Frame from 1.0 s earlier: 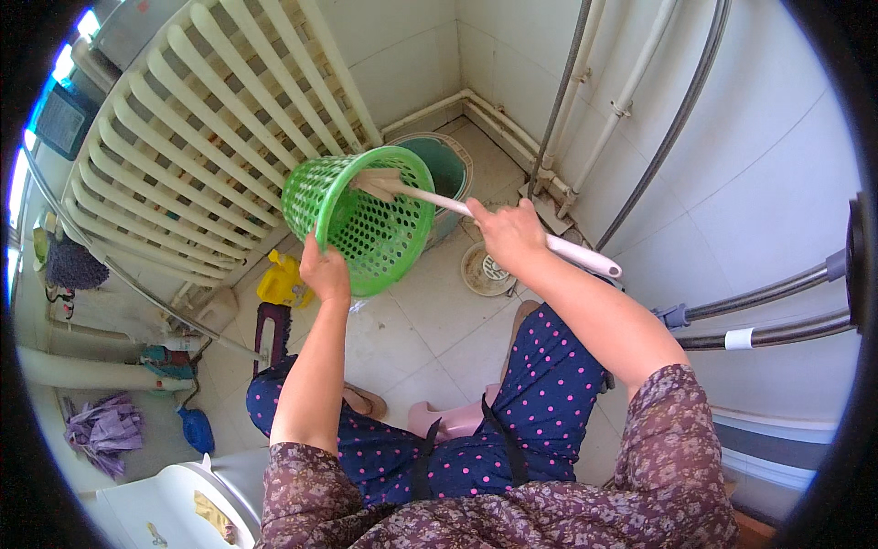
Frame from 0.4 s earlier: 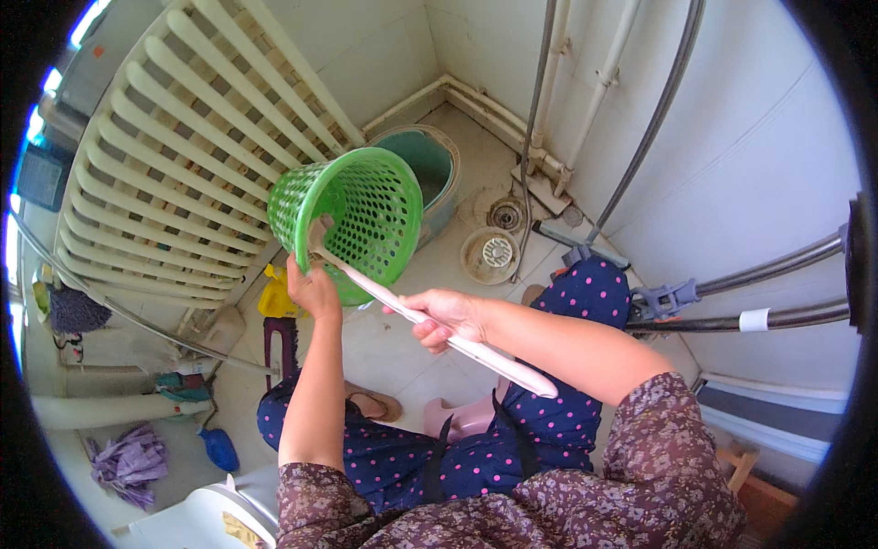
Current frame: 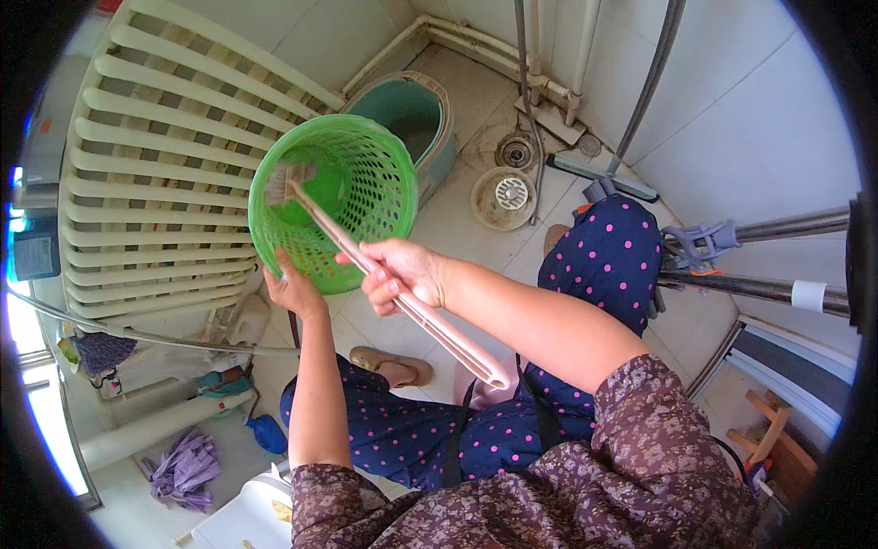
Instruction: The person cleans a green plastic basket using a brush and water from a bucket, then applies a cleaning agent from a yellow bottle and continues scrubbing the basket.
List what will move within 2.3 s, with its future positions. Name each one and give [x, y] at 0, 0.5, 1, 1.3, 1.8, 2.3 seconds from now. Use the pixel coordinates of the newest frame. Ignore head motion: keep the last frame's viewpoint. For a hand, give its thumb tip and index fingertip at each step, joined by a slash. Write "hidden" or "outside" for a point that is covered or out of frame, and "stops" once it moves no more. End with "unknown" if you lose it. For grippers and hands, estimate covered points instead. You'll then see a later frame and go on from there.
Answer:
long-handled pink brush: [380, 277] [429, 210] [365, 226] [406, 182] [366, 245] [388, 218]
left hand: [280, 252]/[282, 248] [280, 248]/[281, 242] [282, 248]/[281, 242] [278, 242]/[279, 238] [281, 241]/[282, 238] [276, 230]/[280, 228]
right hand: [361, 249]/[344, 262] [417, 219]/[412, 214] [362, 234]/[362, 239] [396, 202]/[396, 200] [347, 229]/[349, 243] [371, 219]/[375, 221]

